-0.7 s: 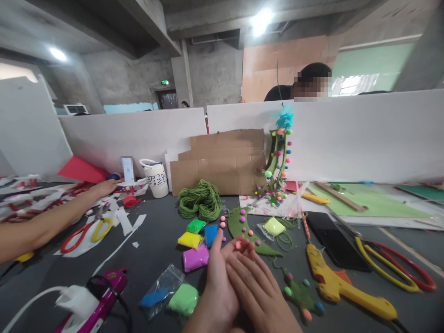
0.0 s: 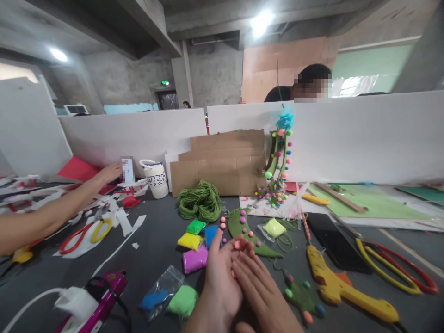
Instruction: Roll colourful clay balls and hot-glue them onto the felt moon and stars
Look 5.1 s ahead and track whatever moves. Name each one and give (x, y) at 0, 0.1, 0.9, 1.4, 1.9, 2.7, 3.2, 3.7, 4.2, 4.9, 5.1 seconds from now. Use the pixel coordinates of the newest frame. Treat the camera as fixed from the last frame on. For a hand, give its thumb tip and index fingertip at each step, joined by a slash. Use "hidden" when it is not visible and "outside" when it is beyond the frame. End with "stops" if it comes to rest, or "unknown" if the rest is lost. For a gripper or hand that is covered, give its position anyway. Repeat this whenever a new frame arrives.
pink clay ball: (234, 275) hidden hidden hidden hidden hidden hidden hidden hidden (262, 274) (261, 270)
pink clay ball: (237, 244) (232, 241) (242, 248) (233, 242) (240, 247) (236, 244) (238, 245) (241, 247) (248, 253) (236, 245) (235, 244)
left hand: (223, 230)/(239, 236) (221, 231)/(237, 236) (224, 231)/(242, 237) (223, 231)/(238, 237) (224, 231)/(242, 237) (224, 231)/(241, 237) (224, 229)/(242, 236) (226, 231)/(246, 240) (232, 234)/(250, 246) (224, 228)/(238, 237) (223, 227)/(238, 237)
right hand: outside/(230, 269) (234, 331)/(226, 275) outside/(229, 272) (236, 331)/(226, 278) (232, 332)/(231, 267) (233, 328)/(230, 270) (237, 331)/(226, 274) (235, 321)/(233, 269) (249, 288)/(245, 288) (258, 273)/(257, 274) (261, 269)/(254, 274)

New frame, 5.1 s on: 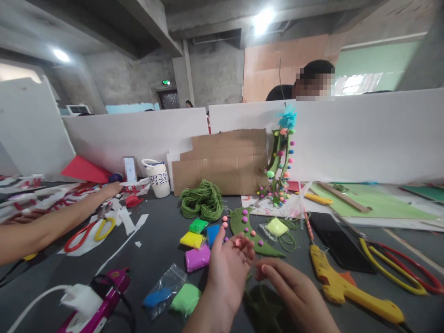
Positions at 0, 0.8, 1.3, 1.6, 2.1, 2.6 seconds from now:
pink clay ball: (264, 268) (267, 277) hidden hidden hidden (272, 252)
pink clay ball: (238, 242) (238, 242) (253, 252) (245, 246) (249, 248) (220, 230)
left hand: (225, 226)/(241, 236) (226, 226)/(240, 235) (239, 234)/(258, 246) (230, 230)/(249, 239) (232, 231)/(253, 242) (213, 221)/(226, 222)
right hand: (264, 268)/(257, 273) (263, 275)/(270, 284) (249, 299)/(239, 279) outside/(233, 269) (244, 305)/(235, 276) (269, 254)/(270, 259)

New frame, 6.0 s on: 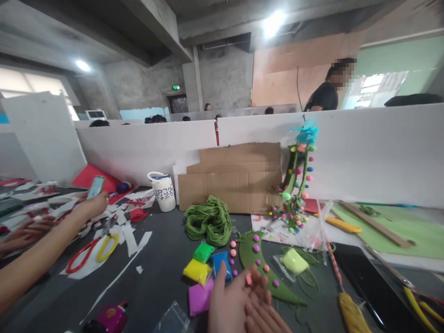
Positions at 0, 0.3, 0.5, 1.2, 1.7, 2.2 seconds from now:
pink clay ball: hidden hidden (256, 323) (285, 307) hidden hidden
pink clay ball: (248, 279) (251, 280) (253, 279) (226, 259) (212, 254) (218, 258)
left hand: (225, 262)/(254, 267) (242, 265)/(261, 284) (247, 279)/(271, 312) (226, 258)/(228, 247) (213, 248)/(217, 244) (219, 247)/(220, 259)

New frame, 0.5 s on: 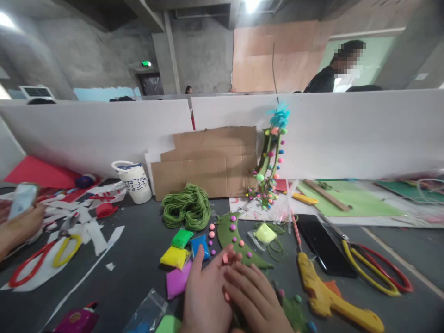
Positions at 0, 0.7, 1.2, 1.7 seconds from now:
pink clay ball: (227, 296) (255, 275) hidden hidden
pink clay ball: (225, 258) (201, 243) (187, 241) (192, 244)
left hand: (220, 259)/(240, 283) (201, 242)/(203, 232) (187, 235)/(192, 231) (193, 234)/(194, 245)
right hand: (234, 332)/(225, 289) (257, 276)/(253, 277) (235, 267)/(226, 268) (208, 267)/(211, 269)

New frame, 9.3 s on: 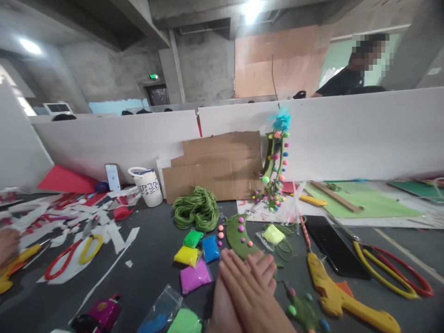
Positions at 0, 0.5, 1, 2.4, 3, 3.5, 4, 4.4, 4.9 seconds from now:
right hand: (224, 303)/(217, 270) (226, 309)/(214, 282) (223, 318)/(223, 263) (225, 247)/(226, 241) (223, 248)/(222, 240) (224, 248)/(223, 240) (223, 243)/(222, 235) (227, 234)/(228, 232) (256, 280)/(257, 290)

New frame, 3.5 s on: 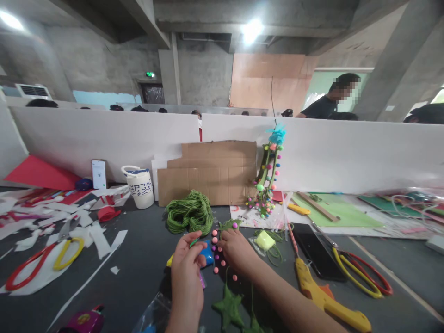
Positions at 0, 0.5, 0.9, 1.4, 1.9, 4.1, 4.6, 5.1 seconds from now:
clear bag with small blue clay piece: (153, 318) (153, 318) (153, 318) (153, 318) hidden (269, 289) (263, 288) (256, 286)
left hand: (202, 245)/(198, 236) (203, 244)/(198, 236) (206, 242)/(200, 235) (257, 263)/(250, 254) (223, 281)/(226, 273) unknown
right hand: (219, 253)/(217, 245) (217, 248)/(216, 240) (223, 239)/(224, 237) (253, 283)/(253, 294) (283, 304)/(265, 274) (279, 309)/(281, 331) (286, 303)/(282, 310) (272, 305)/(260, 307)

